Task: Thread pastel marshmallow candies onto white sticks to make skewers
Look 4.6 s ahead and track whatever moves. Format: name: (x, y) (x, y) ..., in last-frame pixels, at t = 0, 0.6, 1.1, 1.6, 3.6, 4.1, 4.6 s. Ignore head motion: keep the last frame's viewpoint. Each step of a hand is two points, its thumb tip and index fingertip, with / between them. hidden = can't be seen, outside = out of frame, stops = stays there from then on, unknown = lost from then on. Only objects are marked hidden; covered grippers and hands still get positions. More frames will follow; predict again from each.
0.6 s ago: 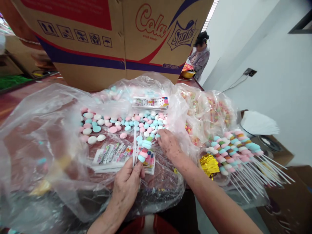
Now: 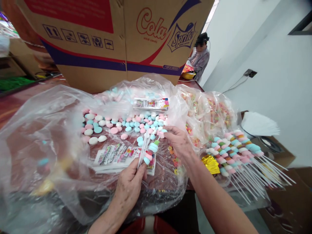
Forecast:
marshmallow skewer with pink and blue candies: (151, 152) (152, 153) (152, 152) (151, 150) (221, 146) (272, 132) hidden
pink marshmallow: (162, 133) (162, 137) (159, 139) (157, 139) hidden hidden hidden
right hand: (162, 133)/(162, 130) (163, 136)/(162, 132) (161, 143)/(156, 136) (158, 147)/(157, 132) (216, 155)/(216, 146) (269, 138)/(266, 133) (266, 134)/(260, 131)

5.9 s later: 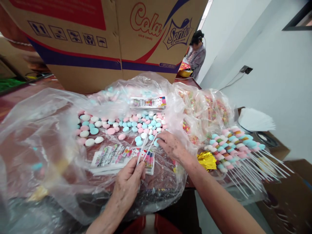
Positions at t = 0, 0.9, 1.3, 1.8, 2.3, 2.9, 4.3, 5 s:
marshmallow skewer with blue and white candies: hidden hidden (156, 146) (155, 147) (152, 148) hidden (149, 152) (149, 153)
blue marshmallow: hidden hidden (166, 133) (164, 134) (159, 138) hidden (149, 153) (149, 153)
right hand: (159, 140)/(155, 141) (159, 143)/(154, 141) (167, 134)/(166, 129) (165, 134)/(162, 129) (162, 140)/(156, 133) (165, 148)/(161, 139) (179, 144)/(176, 146) (175, 158)/(168, 160)

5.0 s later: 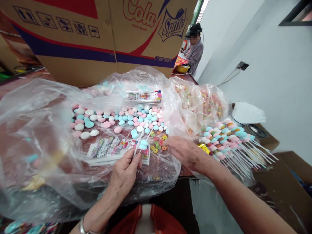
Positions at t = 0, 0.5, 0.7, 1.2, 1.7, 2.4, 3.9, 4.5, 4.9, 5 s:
bunch of white sticks: (137, 144) (136, 144) (136, 144) (138, 144) (140, 144) (143, 144) (132, 146) (128, 140) stops
marshmallow skewer with blue and white candies: (144, 144) (142, 143) (142, 144) (143, 144) (145, 145) (148, 146) (138, 142) (135, 138) stops
blue marshmallow: (144, 145) (142, 144) (142, 144) (143, 145) (145, 146) (147, 147) (138, 143) (134, 142) stops
red gummy ring: hidden hidden hidden hidden (162, 139) (161, 130) hidden (136, 135) stops
right hand: (169, 149)/(162, 151) (165, 141)/(160, 140) (163, 137)/(161, 138) (162, 144)/(159, 147) (163, 141)/(161, 139) (160, 131)/(162, 129) (149, 128)/(149, 129) (138, 133)/(135, 132) (152, 129)/(149, 125) (150, 129)/(148, 126)

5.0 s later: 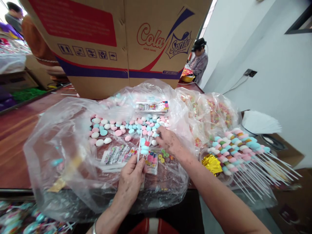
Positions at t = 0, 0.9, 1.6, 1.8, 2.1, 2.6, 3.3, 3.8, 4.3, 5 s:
bunch of white sticks: (139, 147) (139, 141) (141, 141) (139, 143) (137, 142) (141, 144) (139, 147) (143, 150) (144, 148) (146, 145)
marshmallow skewer with blue and white candies: (146, 147) (148, 138) (149, 137) (149, 137) (148, 137) (152, 138) (149, 142) (152, 144) (153, 142) (155, 141)
blue marshmallow: (145, 150) (145, 141) (146, 140) (146, 141) (144, 140) (148, 142) (146, 145) (148, 148) (149, 145) (152, 144)
red gummy ring: (147, 143) (150, 135) (151, 135) (151, 136) (150, 136) (153, 137) (150, 141) (153, 144) (153, 142) (155, 141)
white marshmallow: hidden (162, 125) (161, 126) (160, 127) (158, 130) (157, 132) (153, 137) (156, 140) (156, 139) (158, 138)
left hand: (145, 157)/(144, 167) (142, 145)/(139, 154) (143, 145)/(143, 152) (141, 147)/(143, 149) (141, 146)/(141, 150) (146, 147)/(146, 152) (143, 151)/(139, 160) (144, 153)/(144, 160) (145, 151)/(145, 158) (148, 149)/(146, 157)
right hand: (158, 138)/(156, 134) (163, 126)/(162, 123) (161, 127)/(160, 123) (161, 128)/(159, 124) (160, 130)/(158, 125) (158, 136)/(152, 130) (162, 145)/(158, 142) (164, 135)/(164, 133) (166, 134)/(164, 131) (162, 138)/(162, 131)

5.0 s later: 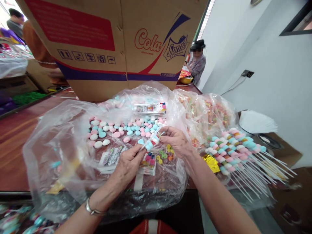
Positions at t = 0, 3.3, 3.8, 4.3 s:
bunch of white sticks: (143, 147) (135, 147) (144, 147) (141, 148)
blue marshmallow: (149, 146) (143, 146) (146, 150) (146, 149)

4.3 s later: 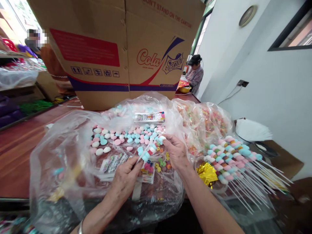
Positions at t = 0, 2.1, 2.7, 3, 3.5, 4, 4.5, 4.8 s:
bunch of white sticks: (141, 156) (145, 150) (135, 152) stops
marshmallow skewer with blue and white candies: (151, 151) (243, 139) hidden hidden hidden hidden hidden hidden
left hand: (143, 162)/(144, 168) (147, 157)/(144, 159) (139, 160)/(135, 163) (137, 159)/(132, 163) stops
right hand: (163, 140)/(162, 136) (247, 142)/(242, 139) (163, 146)/(159, 146) (161, 147)/(157, 145) (151, 147)/(146, 146) (157, 147)/(152, 144) (157, 146)/(153, 144) (156, 143)/(152, 141)

